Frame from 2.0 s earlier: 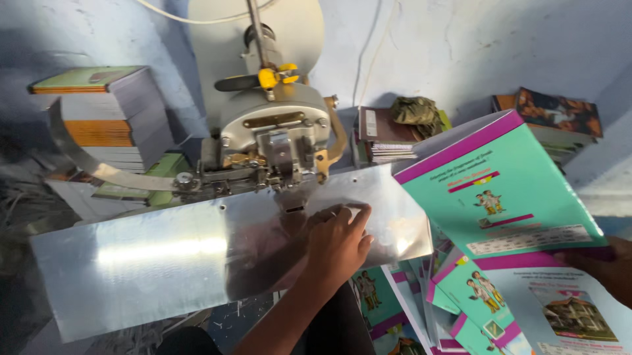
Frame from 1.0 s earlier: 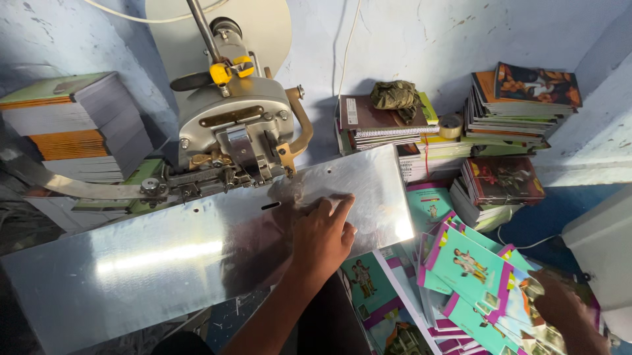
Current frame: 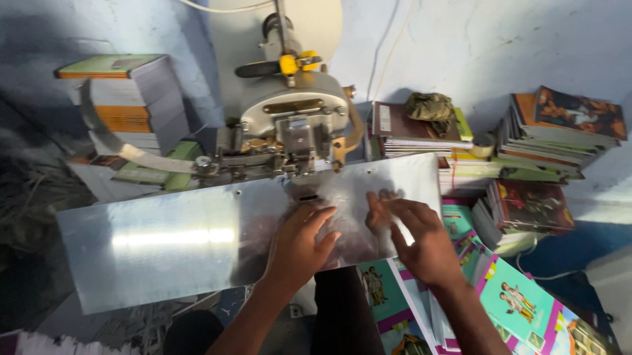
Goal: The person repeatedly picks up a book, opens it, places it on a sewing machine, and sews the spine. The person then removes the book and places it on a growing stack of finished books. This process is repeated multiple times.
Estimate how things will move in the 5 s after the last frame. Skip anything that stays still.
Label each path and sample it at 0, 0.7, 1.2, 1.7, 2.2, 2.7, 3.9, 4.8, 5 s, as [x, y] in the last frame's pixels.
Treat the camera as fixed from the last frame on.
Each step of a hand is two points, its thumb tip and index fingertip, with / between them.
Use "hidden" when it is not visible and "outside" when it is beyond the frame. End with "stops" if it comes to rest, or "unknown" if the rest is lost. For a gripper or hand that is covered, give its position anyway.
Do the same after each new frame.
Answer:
left hand: [336, 236]/[333, 209] [197, 235]/[183, 218] [65, 304]/[35, 283] outside outside outside [15, 309]/[3, 285] outside outside
right hand: [391, 230]/[387, 205] [230, 223]/[203, 202] [152, 235]/[136, 209] [151, 239]/[135, 212] [155, 238]/[139, 211] [66, 324]/[60, 308] [62, 330]/[61, 320] [27, 344]/[31, 338] [52, 321]/[55, 307]

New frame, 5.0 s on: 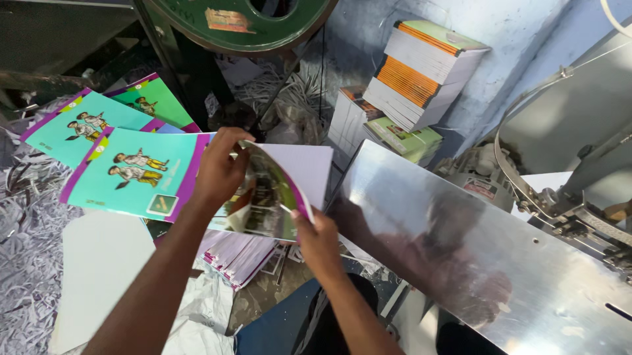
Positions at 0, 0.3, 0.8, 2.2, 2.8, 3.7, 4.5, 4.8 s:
teal and purple double-cover notebook: [190, 182] [228, 191] [284, 191] [305, 194] [302, 186] [280, 157] [294, 148] [309, 149]
left hand: [245, 155]/[249, 138] [253, 148]/[261, 135] [240, 147]/[238, 135] [168, 183]/[166, 187] [144, 188]/[139, 169] [134, 99]/[123, 86] [172, 64]/[165, 52] [198, 66]/[193, 56]
right hand: [295, 216]/[293, 204] [346, 226]/[342, 220] [418, 237]/[406, 231] [433, 239]/[425, 235] [447, 235]/[429, 231] [465, 202]/[456, 192] [447, 209]/[438, 201] [456, 206]/[446, 197]

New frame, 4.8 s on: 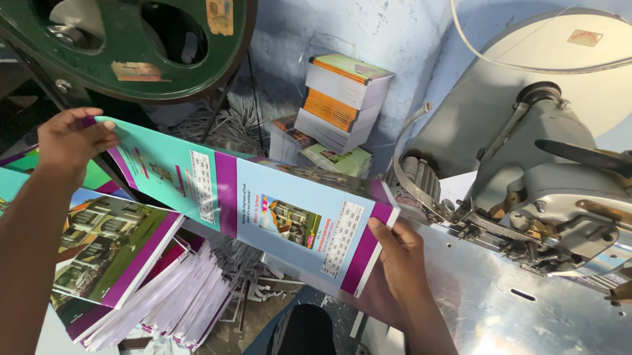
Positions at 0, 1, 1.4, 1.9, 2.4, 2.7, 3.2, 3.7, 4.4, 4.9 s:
teal and purple double-cover notebook: [227, 194] [264, 208] [295, 224] [328, 240] [351, 247] [361, 250] [367, 253] [369, 254] [404, 269] [422, 276]
left hand: [107, 123]/[100, 114] [171, 133]/[167, 122] [210, 146]/[209, 136] [241, 162]/[239, 152] [260, 166]/[257, 155] [267, 168]/[265, 157] [273, 171]/[270, 159] [276, 170]/[272, 158] [303, 186]/[295, 168] [315, 190]/[305, 170]
right hand: [376, 224]/[368, 216] [402, 234]/[412, 248] [437, 251]/[453, 276] [481, 272]/[498, 298] [509, 281]/[561, 277] [523, 283]/[549, 262] [531, 287]/[555, 264] [536, 290]/[562, 270] [585, 311]/[611, 288] [611, 316]/outside

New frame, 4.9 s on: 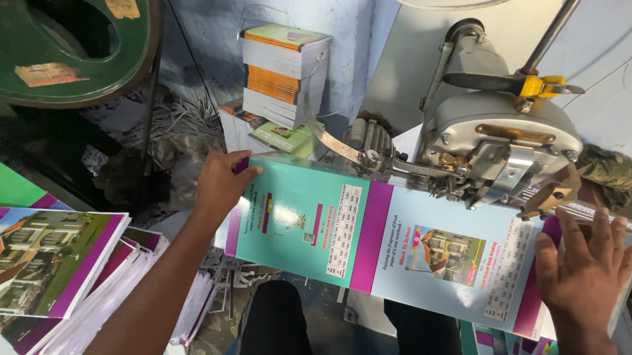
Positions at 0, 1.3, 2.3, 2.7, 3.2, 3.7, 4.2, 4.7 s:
teal and purple double-cover notebook: [372, 237] [414, 247] [469, 262] [475, 260] [499, 264] [535, 273] [551, 273] [592, 281]
left hand: [259, 172]/[247, 153] [298, 182]/[284, 160] [340, 211]/[333, 185] [342, 211]/[336, 185] [363, 217]/[360, 189] [390, 225]/[388, 194] [400, 227]/[398, 196] [421, 242]/[422, 210]
right hand: [542, 241]/[563, 211] [500, 231]/[511, 201] [489, 230]/[507, 204] [495, 230]/[513, 205] [475, 229]/[484, 198] [498, 232]/[509, 204] [491, 232]/[505, 200] [488, 234]/[496, 198]

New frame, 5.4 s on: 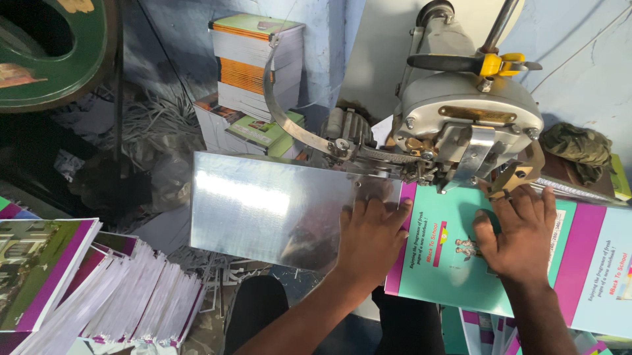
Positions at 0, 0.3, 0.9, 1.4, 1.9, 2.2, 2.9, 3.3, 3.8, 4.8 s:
teal and purple double-cover notebook: [579, 264] [597, 260] outside outside outside outside outside outside outside hidden
left hand: [406, 236]/[408, 204] [409, 235]/[410, 200] [442, 237]/[446, 207] [484, 260]/[483, 216] [495, 273]/[487, 217] [492, 274]/[484, 217] [489, 277]/[482, 218] [475, 275]/[473, 215] [373, 228]/[373, 216] [191, 236]/[172, 210]
right hand: [479, 218]/[483, 182] [482, 219]/[493, 194] [595, 261]/[582, 202] outside outside outside outside [605, 283]/[615, 261] [425, 222]/[427, 201] [251, 195]/[246, 168]

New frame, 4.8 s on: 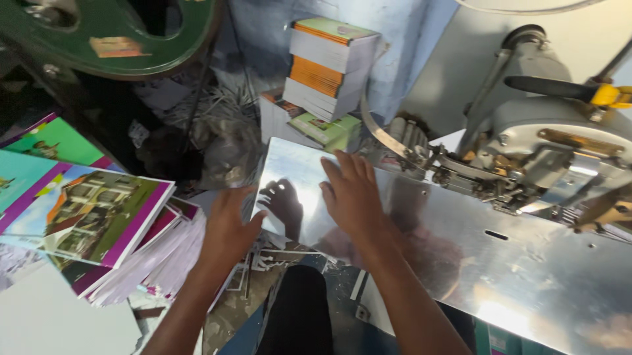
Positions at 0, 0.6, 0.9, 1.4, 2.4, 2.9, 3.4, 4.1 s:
teal and purple double-cover notebook: [38, 194] [38, 194] [38, 199] [64, 211] [97, 213] [99, 216] [94, 219] [105, 211]
left hand: [262, 213]/[251, 187] [154, 240]/[120, 215] [146, 258]/[130, 234] [169, 270]/[165, 248] [210, 232]/[212, 211] [209, 197]/[210, 170] [199, 197]/[184, 184] [186, 169]/[170, 149]
right hand: [323, 185]/[324, 160] [321, 187]/[323, 161] [322, 188]/[325, 162] [304, 201]/[307, 177] [227, 242]/[234, 222] [226, 240]/[232, 216] [221, 241]/[228, 223] [230, 216]/[229, 207]

